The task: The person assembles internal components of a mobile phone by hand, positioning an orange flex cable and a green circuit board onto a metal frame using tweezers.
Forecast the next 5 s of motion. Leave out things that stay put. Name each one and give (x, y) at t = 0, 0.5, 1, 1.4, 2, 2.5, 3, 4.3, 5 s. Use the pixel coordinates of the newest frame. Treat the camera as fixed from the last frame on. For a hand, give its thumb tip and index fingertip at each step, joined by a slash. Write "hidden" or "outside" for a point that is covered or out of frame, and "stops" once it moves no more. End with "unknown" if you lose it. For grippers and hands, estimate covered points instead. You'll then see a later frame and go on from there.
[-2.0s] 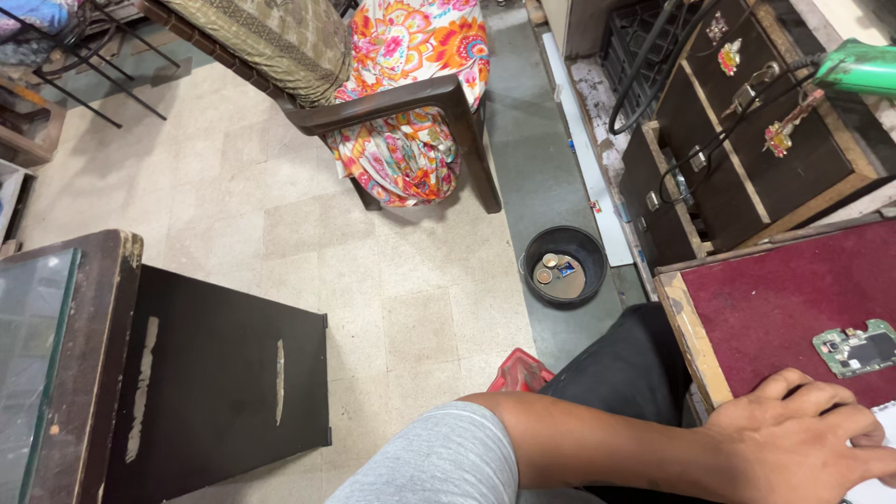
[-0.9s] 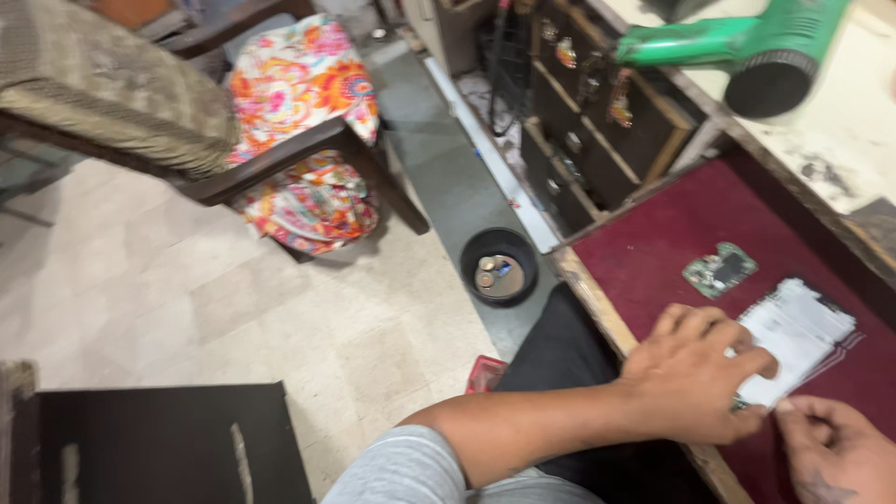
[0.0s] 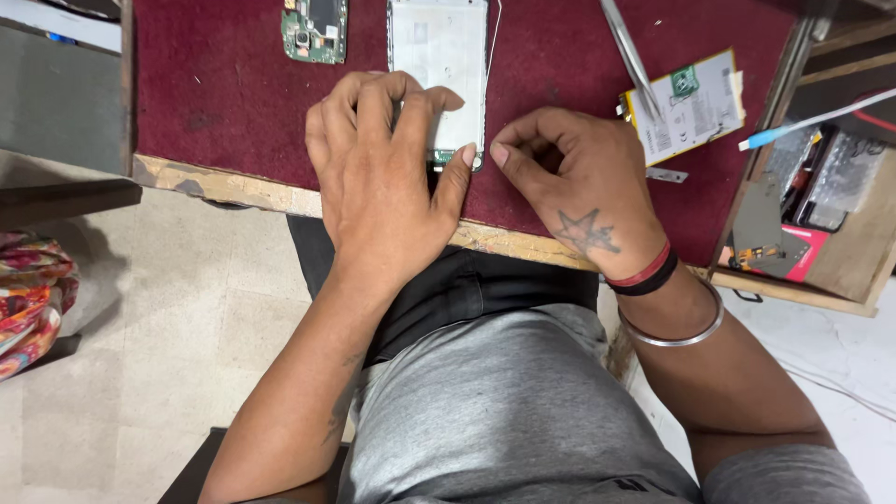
thin white antenna wire: (493, 45) (499, 67) (500, 68) (498, 69) (498, 73) (488, 70) (492, 59) (502, 39) (493, 34)
left hand: (472, 146)/(445, 99) (471, 162)/(447, 112) (468, 166)/(450, 115) (464, 166)/(450, 115) (460, 166)/(451, 119) (459, 169)/(456, 113) (466, 163)/(457, 112) (472, 162)/(462, 104) (472, 165)/(465, 107)
right hand: (497, 149)/(503, 144) (497, 149)/(507, 147) (499, 142)/(509, 141) (500, 112)/(512, 113) (500, 104)/(508, 110) (491, 90)/(502, 99) (504, 84)/(507, 86) (504, 153)/(503, 58) (496, 137)/(506, 52)

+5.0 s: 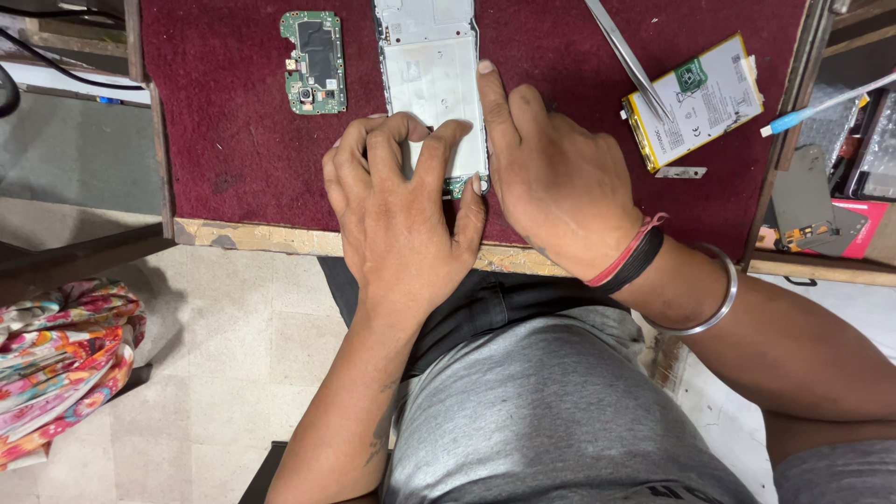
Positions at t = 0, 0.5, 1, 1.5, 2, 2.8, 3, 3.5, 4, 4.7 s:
left hand: (474, 181)/(458, 126) (476, 185)/(458, 127) (475, 186)/(457, 129) (477, 184)/(459, 128) (475, 184)/(458, 127) (475, 185)/(457, 128) (474, 184)/(459, 128) (476, 184)/(459, 128) (476, 182)/(477, 125) (474, 185)/(482, 114)
right hand: (497, 148)/(493, 65) (491, 136)/(488, 45) (491, 137)/(488, 52) (504, 125)/(490, 42) (504, 124)/(487, 52) (506, 122)/(488, 54) (507, 122)/(487, 55) (509, 112)/(492, 61) (507, 121)/(489, 64) (512, 127)/(485, 79)

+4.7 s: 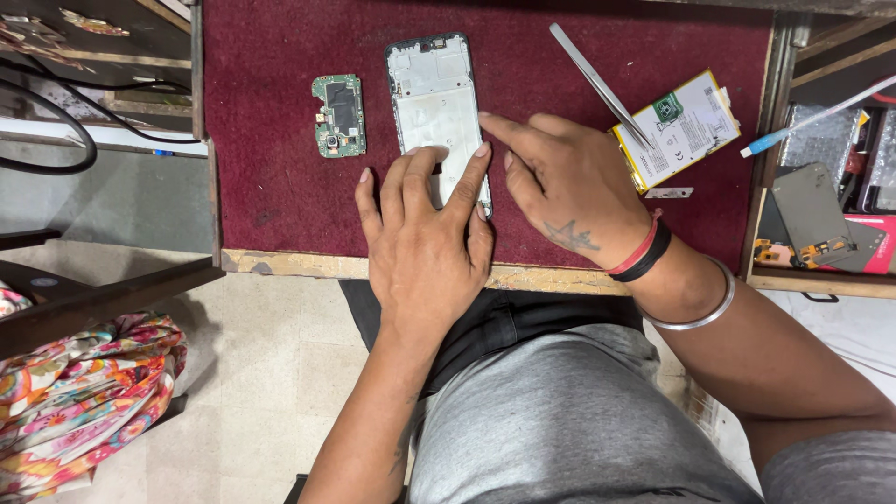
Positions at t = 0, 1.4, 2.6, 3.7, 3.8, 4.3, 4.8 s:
right hand: (511, 159)/(485, 119) (514, 152)/(484, 106) (518, 156)/(485, 99) (511, 159)/(485, 95) (512, 159)/(484, 94) (512, 150)/(483, 88) (517, 142)/(481, 82)

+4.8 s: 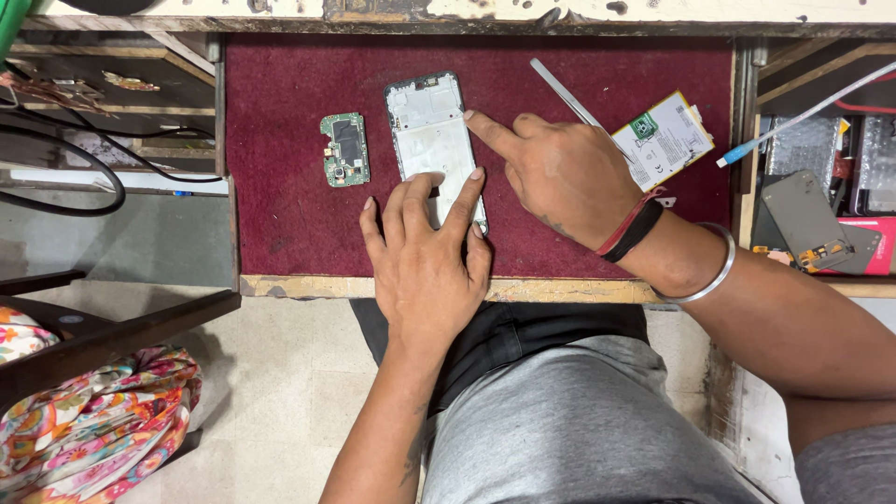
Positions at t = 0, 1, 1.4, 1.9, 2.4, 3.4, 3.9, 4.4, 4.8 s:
right hand: (508, 163)/(471, 112) (519, 151)/(474, 108) (523, 159)/(477, 115) (522, 173)/(476, 126) (523, 181)/(478, 138) (527, 186)/(483, 139) (523, 191)/(482, 140) (529, 193)/(485, 145) (531, 197)/(485, 151)

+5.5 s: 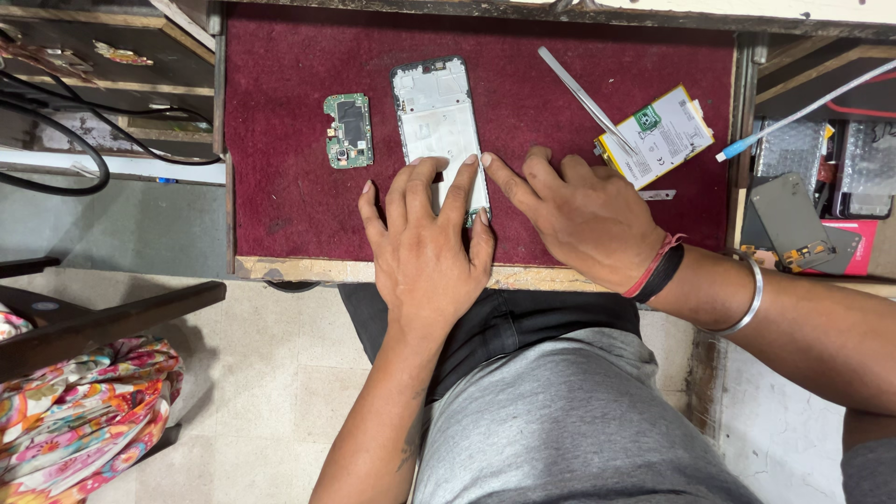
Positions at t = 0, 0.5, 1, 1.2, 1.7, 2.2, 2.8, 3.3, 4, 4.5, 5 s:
left hand: (481, 215)/(468, 159) (481, 216)/(469, 161) (481, 219)/(466, 162) (480, 218)/(465, 163) (479, 216)/(465, 161) (484, 215)/(469, 166) (481, 238)/(451, 187) (515, 226)/(495, 183) (511, 238)/(495, 181) (503, 245)/(493, 177) (488, 232)/(480, 192)
right hand: (538, 199)/(490, 159) (539, 212)/(491, 168) (538, 226)/(491, 182) (539, 233)/(493, 189) (544, 244)/(497, 200) (546, 248)/(516, 205) (542, 247)/(523, 220) unknown

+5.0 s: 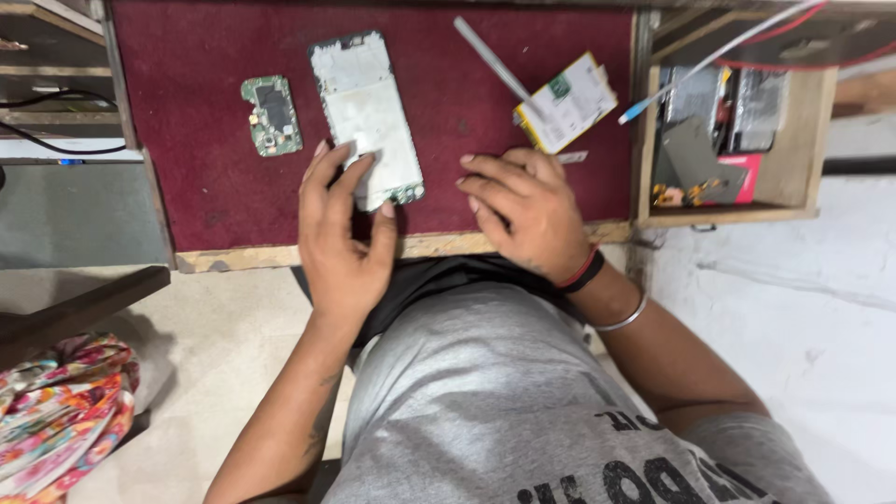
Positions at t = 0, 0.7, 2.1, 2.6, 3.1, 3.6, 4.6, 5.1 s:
orange flex cable: hidden outside (325, 128) (338, 142) (355, 137) (359, 143) (366, 143) (355, 139)
left hand: (384, 201)/(369, 158) outside (345, 166)/(330, 132) (353, 180)/(346, 147) (374, 177)/(367, 155) (374, 178)/(370, 155) (373, 174)/(364, 148) (355, 167)/(349, 149)
right hand: (477, 203)/(464, 184) (503, 210)/(493, 196) (460, 200)/(451, 193) (458, 192)/(449, 184) (426, 213)/(411, 204) (423, 215)/(395, 201) (426, 211)/(385, 197) (428, 210)/(383, 197)

